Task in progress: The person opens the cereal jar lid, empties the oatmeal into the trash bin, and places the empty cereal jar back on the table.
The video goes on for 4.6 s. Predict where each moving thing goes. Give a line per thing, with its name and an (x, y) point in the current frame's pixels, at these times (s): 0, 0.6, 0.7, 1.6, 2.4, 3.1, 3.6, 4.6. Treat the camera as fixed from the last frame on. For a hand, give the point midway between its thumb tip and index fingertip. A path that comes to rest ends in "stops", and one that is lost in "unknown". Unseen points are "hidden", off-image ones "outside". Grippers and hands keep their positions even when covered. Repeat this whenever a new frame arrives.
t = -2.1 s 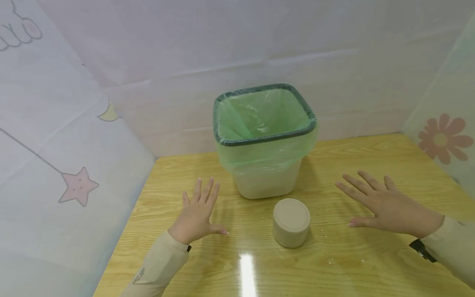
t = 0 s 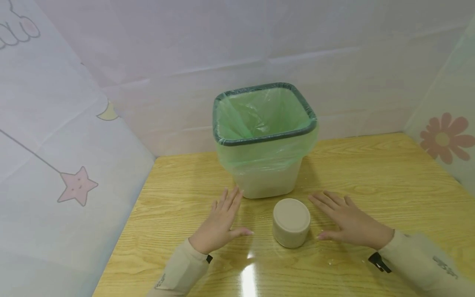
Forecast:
right hand: (316, 217) (313, 224) (313, 224) (307, 227) (300, 224) stops

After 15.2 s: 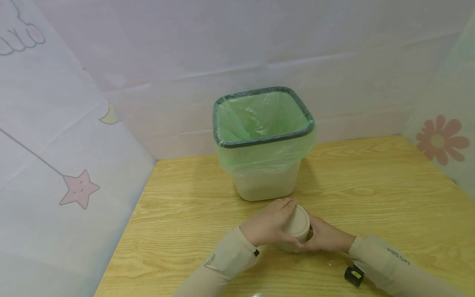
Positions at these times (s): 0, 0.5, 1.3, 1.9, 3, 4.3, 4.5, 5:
beige round jar lid: (297, 220) (297, 220) (297, 219) (297, 220) (296, 217) (285, 213) (282, 213) (275, 214)
left hand: (303, 223) (303, 222) (304, 221) (305, 225) (303, 220) (293, 217) (289, 217) (282, 217)

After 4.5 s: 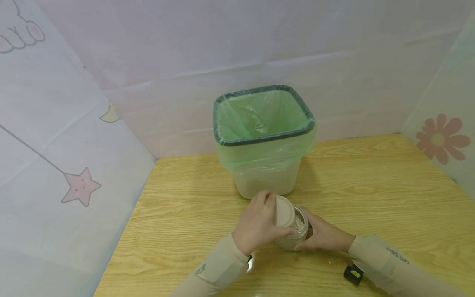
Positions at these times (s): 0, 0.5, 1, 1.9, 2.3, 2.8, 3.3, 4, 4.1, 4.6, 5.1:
beige round jar lid: (282, 211) (274, 213) (270, 213) (263, 214) (261, 215) (259, 218) (258, 222) (257, 228) (257, 228) (256, 230) (256, 231)
left hand: (289, 215) (282, 215) (278, 215) (271, 215) (269, 216) (266, 218) (264, 221) (263, 227) (262, 229) (262, 230) (261, 233)

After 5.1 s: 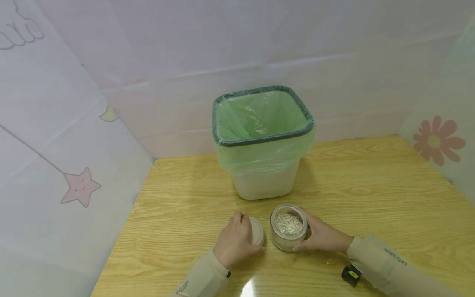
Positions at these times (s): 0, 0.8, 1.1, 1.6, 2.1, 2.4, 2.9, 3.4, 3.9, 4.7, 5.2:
beige round jar lid: (255, 232) (254, 234) (255, 236) (253, 237) (245, 238) stops
clear jar of oatmeal: (288, 228) (288, 228) (288, 228) (288, 227) (288, 228) (288, 227) (289, 228) (294, 228) (313, 213) (332, 202) (342, 197)
left hand: (260, 234) (259, 237) (258, 239) (255, 239) (254, 230) (252, 217) (252, 213) (249, 208) (244, 196) (231, 173) (224, 158)
right hand: (294, 229) (294, 229) (294, 229) (294, 229) (296, 228) (299, 225) (294, 226) (298, 225) (317, 209) (337, 198) (347, 192)

